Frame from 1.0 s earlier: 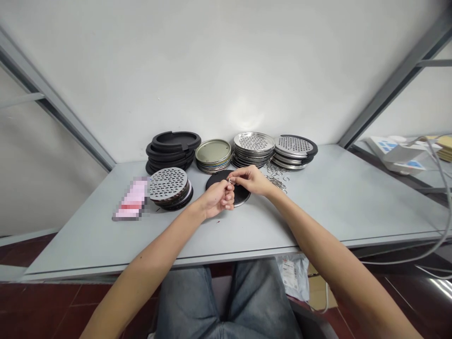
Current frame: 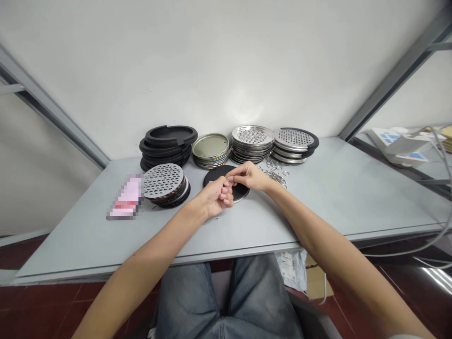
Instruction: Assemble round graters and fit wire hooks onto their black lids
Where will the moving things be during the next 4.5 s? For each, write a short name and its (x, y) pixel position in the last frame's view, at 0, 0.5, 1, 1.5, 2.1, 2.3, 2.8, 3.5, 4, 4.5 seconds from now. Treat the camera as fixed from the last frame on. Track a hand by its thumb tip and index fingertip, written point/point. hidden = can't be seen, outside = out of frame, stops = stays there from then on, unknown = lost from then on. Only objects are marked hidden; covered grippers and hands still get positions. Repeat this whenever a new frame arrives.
small metal wire hook: (227, 179) (227, 181) (226, 182) (225, 181) (228, 175) (227, 167) (228, 169) (227, 171) (228, 173) (224, 167)
left hand: (229, 183)/(227, 184) (229, 187)/(226, 186) (227, 189)/(224, 189) (227, 188)/(224, 188) (227, 179)/(228, 188) (224, 167)/(225, 179) (225, 174)/(224, 184) (223, 171)/(224, 176) (225, 176)/(227, 176) (221, 165)/(221, 176)
right hand: (229, 180)/(224, 182) (229, 182)/(223, 183) (228, 186)/(221, 183) (228, 183)/(222, 181) (232, 173)/(229, 174) (234, 167)/(232, 168) (232, 165)/(232, 167) (232, 168)/(229, 165) stops

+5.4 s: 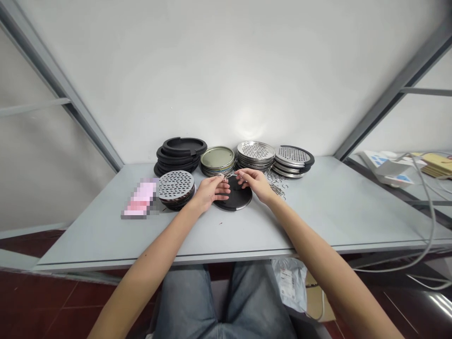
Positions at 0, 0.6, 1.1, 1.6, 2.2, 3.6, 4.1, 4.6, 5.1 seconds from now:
round grater with black lid: (232, 192) (232, 192) (232, 192) (231, 193) (229, 198) (235, 203) (235, 207) (236, 205) (236, 200)
small metal wire hook: (232, 175) (232, 174) (246, 171) (244, 170) (241, 174) (237, 180) (230, 183) (232, 183) (233, 179)
left hand: (226, 173)/(227, 181) (225, 174)/(228, 179) (225, 185)/(227, 186) (224, 186)/(226, 183) (227, 194)/(223, 193) (233, 192)/(230, 188) (229, 190)/(227, 182) (241, 217)/(233, 178) (241, 210)/(232, 177)
right hand: (239, 172)/(234, 174) (239, 173)/(234, 173) (247, 167)/(241, 169) (244, 173)/(242, 169) (244, 173)/(241, 173) (239, 179)/(238, 179) (234, 183)/(231, 183) (236, 183)/(232, 183) (237, 181)/(232, 179)

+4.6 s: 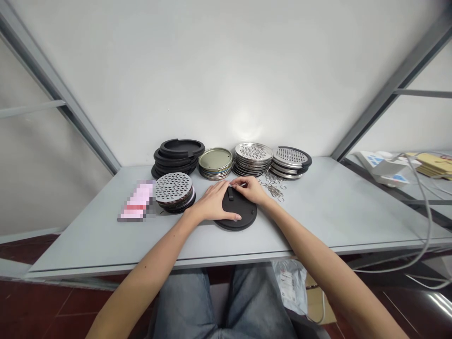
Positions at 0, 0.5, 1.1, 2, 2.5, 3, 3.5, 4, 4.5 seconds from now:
left hand: (239, 219)/(232, 180) (239, 213)/(230, 179) stops

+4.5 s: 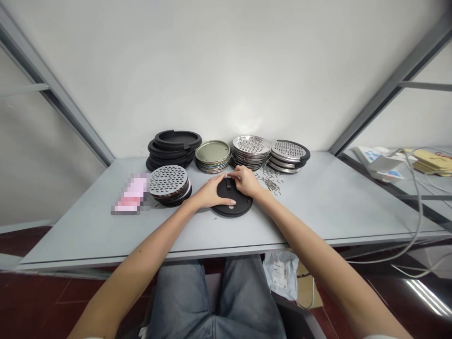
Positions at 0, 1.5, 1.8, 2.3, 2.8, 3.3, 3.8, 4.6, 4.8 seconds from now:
left hand: (235, 204)/(227, 173) (235, 205)/(228, 174) (235, 206)/(227, 175) (236, 205)/(229, 175) (236, 205)/(230, 176) (235, 206)/(229, 175) (234, 206)/(231, 177) (236, 208)/(231, 175) (243, 208)/(224, 176)

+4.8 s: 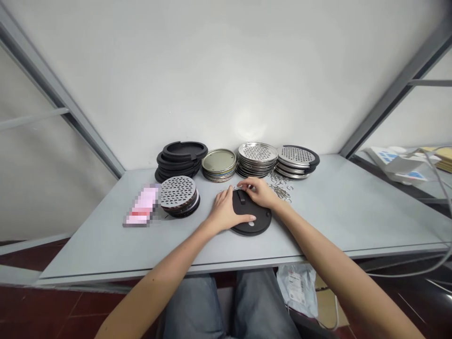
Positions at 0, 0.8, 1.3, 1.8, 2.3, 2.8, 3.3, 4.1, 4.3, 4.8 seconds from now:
round grater with black lid: (248, 212) (245, 207) (239, 205) (238, 205) (238, 210) stops
left hand: (253, 219)/(232, 185) (250, 213)/(237, 184) (244, 212)/(232, 183) (239, 204)/(230, 181) stops
right hand: (245, 188)/(237, 186) (247, 187)/(236, 184) (239, 185)/(231, 184) (238, 185)/(231, 184) stops

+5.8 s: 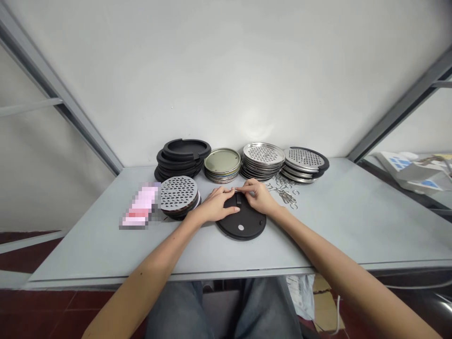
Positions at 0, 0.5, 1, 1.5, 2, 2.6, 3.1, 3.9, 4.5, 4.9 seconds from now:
small metal wire hook: (236, 189) (238, 190) (239, 192) (241, 191) (243, 185) (247, 187) (251, 177) (239, 193) stops
left hand: (239, 210)/(239, 192) (239, 210)/(240, 194) (239, 212)/(241, 194) (239, 211)/(241, 191) (241, 208)/(236, 188) (246, 223)/(249, 199) (245, 222)/(250, 199) (242, 209)/(237, 198) (242, 209)/(238, 190) (242, 209)/(237, 191)
right hand: (246, 192)/(233, 191) (247, 192)/(234, 193) (247, 193)/(238, 195) (250, 195)/(241, 195) (249, 189)/(243, 184) (252, 185)/(248, 182) (254, 181)/(252, 178) (246, 194)/(238, 193) stops

